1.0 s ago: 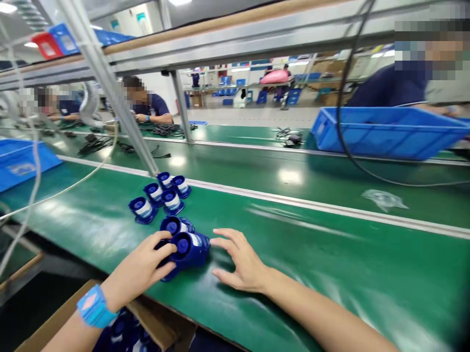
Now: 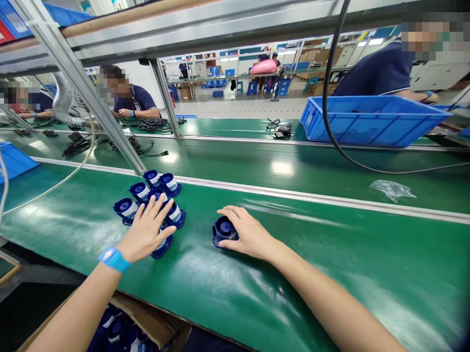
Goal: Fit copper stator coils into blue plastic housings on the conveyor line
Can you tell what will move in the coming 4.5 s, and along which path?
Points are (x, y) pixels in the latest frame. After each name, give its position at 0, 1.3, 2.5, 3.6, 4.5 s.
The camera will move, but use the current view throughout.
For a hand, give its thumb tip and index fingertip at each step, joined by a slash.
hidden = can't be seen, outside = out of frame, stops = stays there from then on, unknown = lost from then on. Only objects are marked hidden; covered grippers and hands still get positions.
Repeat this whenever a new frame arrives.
blue plastic housing: (173, 215) (116, 224) stops
blue plastic housing: (162, 244) (98, 246) (91, 248) stops
blue plastic housing: (225, 233) (223, 231) (154, 210) (147, 209) (147, 209)
left hand: (172, 226)/(172, 203) (110, 238)/(107, 210) (151, 217)/(146, 203) outside outside
right hand: (221, 247)/(217, 214) (221, 243)/(215, 212) (219, 241)/(214, 224) (217, 246)/(217, 231) (217, 245)/(218, 230)

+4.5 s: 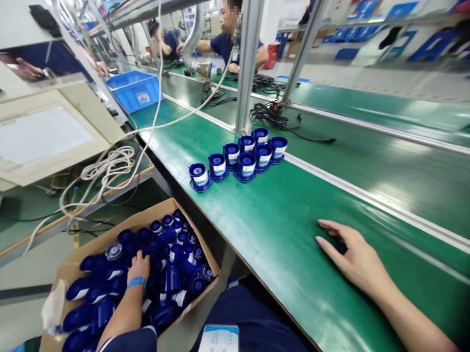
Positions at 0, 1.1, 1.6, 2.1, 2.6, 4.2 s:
blue plastic housing: hidden (182, 196) (309, 226) (299, 219) (280, 204) (241, 171)
blue plastic housing: hidden (166, 199) (333, 226) (286, 221) (294, 227) (264, 182)
left hand: (154, 260)/(151, 253) (183, 217)/(173, 206) (298, 225)/(317, 216) (281, 225)/(268, 192) (274, 224)/(287, 189) (328, 266)/(353, 238)
right hand: (324, 240)/(324, 225) (326, 237)/(324, 221) (306, 252)/(333, 216) (295, 240)/(330, 196) (300, 225)/(294, 182) (352, 214)/(360, 196)

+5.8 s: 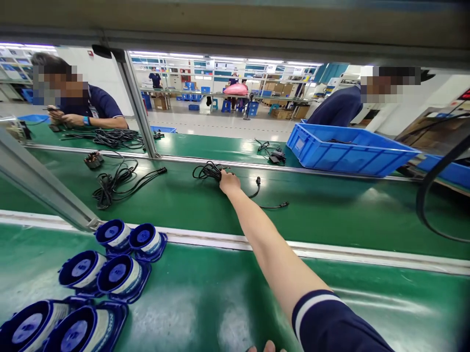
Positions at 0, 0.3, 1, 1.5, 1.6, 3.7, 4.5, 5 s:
pair of copper stator coils with black cables: (213, 173) (220, 210) outside outside outside outside stops
right hand: (218, 180)/(222, 175) (233, 217)/(227, 205) (264, 242)/(261, 229) (385, 263)/(377, 245) outside unknown

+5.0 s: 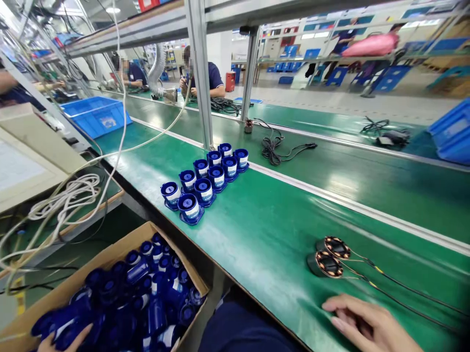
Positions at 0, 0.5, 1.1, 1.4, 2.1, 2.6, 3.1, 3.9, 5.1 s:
blue plastic housing: hidden (236, 228) (283, 192) (283, 192) (272, 193) (268, 195) (268, 196) (253, 180) (245, 174)
blue plastic housing: hidden (229, 267) (284, 231) (280, 220) (301, 202) (283, 194) (269, 186) (257, 164) (257, 164)
blue plastic housing: hidden (193, 227) (247, 212) (236, 205) (240, 216) (235, 209) (242, 216) (243, 190) (243, 190)
pair of copper stator coils with black cables: (270, 147) (270, 147) (270, 147) (270, 147) (270, 147) (270, 147) (270, 147) (270, 147) (421, 118)
right hand: (328, 317)/(323, 311) (341, 334)/(332, 330) (312, 268)/(309, 247) (281, 229)/(283, 214) (309, 201)/(295, 188) (288, 196)/(284, 177) (277, 193)/(277, 175) (365, 192)/(371, 181) outside

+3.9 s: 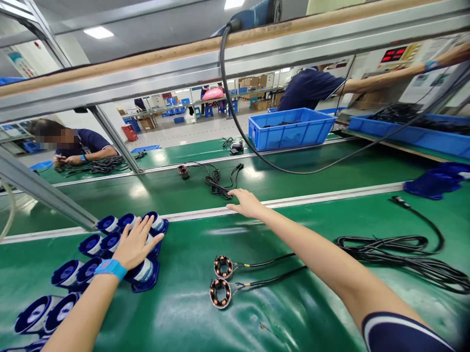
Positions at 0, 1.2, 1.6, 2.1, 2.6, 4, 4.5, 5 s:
pair of copper stator coils with black cables: (211, 180) (226, 146) (238, 144) (286, 181) (242, 181) (221, 244) stops
left hand: (159, 234)/(152, 217) (210, 258)/(211, 239) unknown
right hand: (228, 206)/(228, 195) (249, 150)/(249, 145) (269, 149)/(262, 129) (377, 186)/(367, 153) (242, 192)/(241, 184) (247, 271)/(246, 271) (253, 256)/(254, 252) (221, 258)/(215, 249)

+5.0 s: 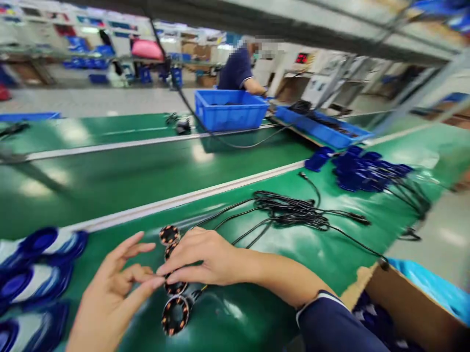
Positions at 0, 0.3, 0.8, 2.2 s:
right hand: (166, 283)/(158, 271) (154, 299)/(152, 297) (171, 241)/(168, 243) outside

